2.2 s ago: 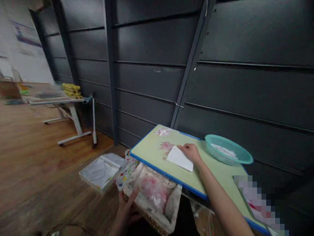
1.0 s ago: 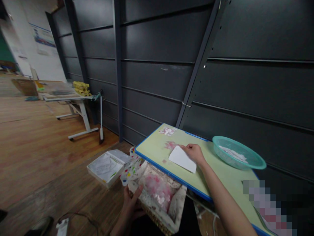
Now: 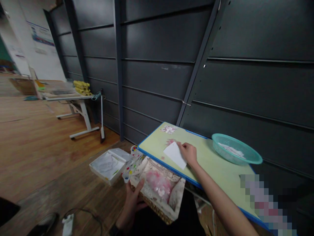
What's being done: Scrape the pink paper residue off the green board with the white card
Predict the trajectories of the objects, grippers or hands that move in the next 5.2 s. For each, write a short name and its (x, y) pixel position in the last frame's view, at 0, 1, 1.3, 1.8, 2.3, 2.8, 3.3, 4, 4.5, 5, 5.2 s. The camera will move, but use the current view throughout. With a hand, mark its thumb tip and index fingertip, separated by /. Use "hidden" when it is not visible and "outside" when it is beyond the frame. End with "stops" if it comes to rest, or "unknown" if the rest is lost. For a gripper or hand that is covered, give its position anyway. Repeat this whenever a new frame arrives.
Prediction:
white scraper card: (175, 155) (176, 154) (180, 153) (184, 154) (184, 156) (184, 153) (182, 154) (195, 148) (182, 154) (183, 151) (182, 151)
right hand: (178, 141)/(180, 150) (178, 141)/(180, 148) (182, 140)/(184, 146) (183, 140)/(186, 146) (184, 140)/(188, 149) (184, 140)/(187, 147) (183, 140)/(186, 148) (198, 134)/(200, 143) (181, 140)/(185, 148) stops

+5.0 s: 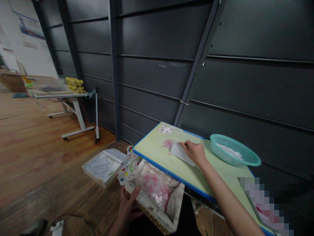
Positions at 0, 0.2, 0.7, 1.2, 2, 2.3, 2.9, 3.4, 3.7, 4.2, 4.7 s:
white scraper card: (182, 153) (181, 153) (180, 155) (180, 157) (180, 158) (179, 158) (178, 155) (174, 159) (171, 157) (171, 156) (168, 160)
right hand: (180, 143)/(185, 148) (180, 143)/(185, 149) (180, 145)/(184, 149) (182, 145)/(184, 150) (181, 144)/(185, 151) (180, 143)/(183, 151) (180, 141)/(183, 150) (175, 143)/(178, 151) (172, 142)/(175, 150) (172, 142)/(175, 150) (169, 144)/(174, 153)

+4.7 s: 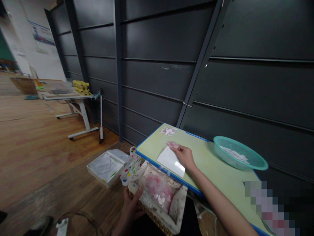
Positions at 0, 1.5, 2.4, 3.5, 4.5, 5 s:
white scraper card: (171, 161) (175, 148) (173, 152) (167, 171) (192, 150) (191, 152)
right hand: (172, 145)/(176, 154) (177, 136)/(178, 143) (174, 139)/(176, 147) (170, 172)/(172, 175) (196, 139)/(197, 145) (192, 140)/(195, 147)

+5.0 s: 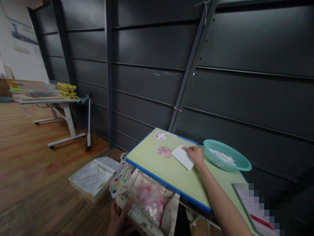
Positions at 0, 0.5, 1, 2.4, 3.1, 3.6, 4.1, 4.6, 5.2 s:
white scraper card: (183, 157) (185, 158) (183, 160) (178, 160) (181, 161) (182, 162) (179, 163) (172, 164) (172, 162)
right hand: (183, 145)/(187, 152) (185, 147)/(188, 153) (182, 149)/(186, 155) (178, 150)/(180, 155) (180, 150)/(183, 155) (179, 151)/(183, 156) (178, 151)/(180, 156) (172, 151)/(175, 156) (172, 148)/(174, 154)

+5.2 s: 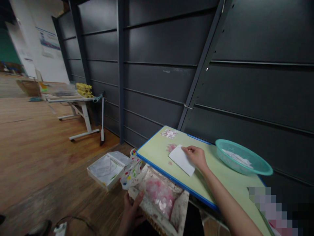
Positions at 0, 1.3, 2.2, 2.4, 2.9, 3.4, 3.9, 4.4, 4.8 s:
white scraper card: (182, 160) (183, 155) (184, 156) (184, 158) (183, 157) (181, 159) (178, 159) (178, 159) (175, 160)
right hand: (182, 146)/(184, 152) (183, 143)/(185, 148) (184, 145)/(185, 148) (184, 146)/(184, 150) (183, 145)/(184, 149) (180, 148)/(181, 151) (177, 149)/(177, 151) stops

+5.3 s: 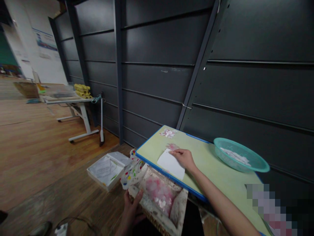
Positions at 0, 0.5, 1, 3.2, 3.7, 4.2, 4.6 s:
white scraper card: (171, 164) (194, 151) (192, 153) (184, 159) (180, 158) (178, 159) (178, 159)
right hand: (170, 151)/(171, 155) (199, 139)/(198, 143) (194, 143)/(193, 145) (183, 147)/(184, 149) (180, 147)/(181, 149) stops

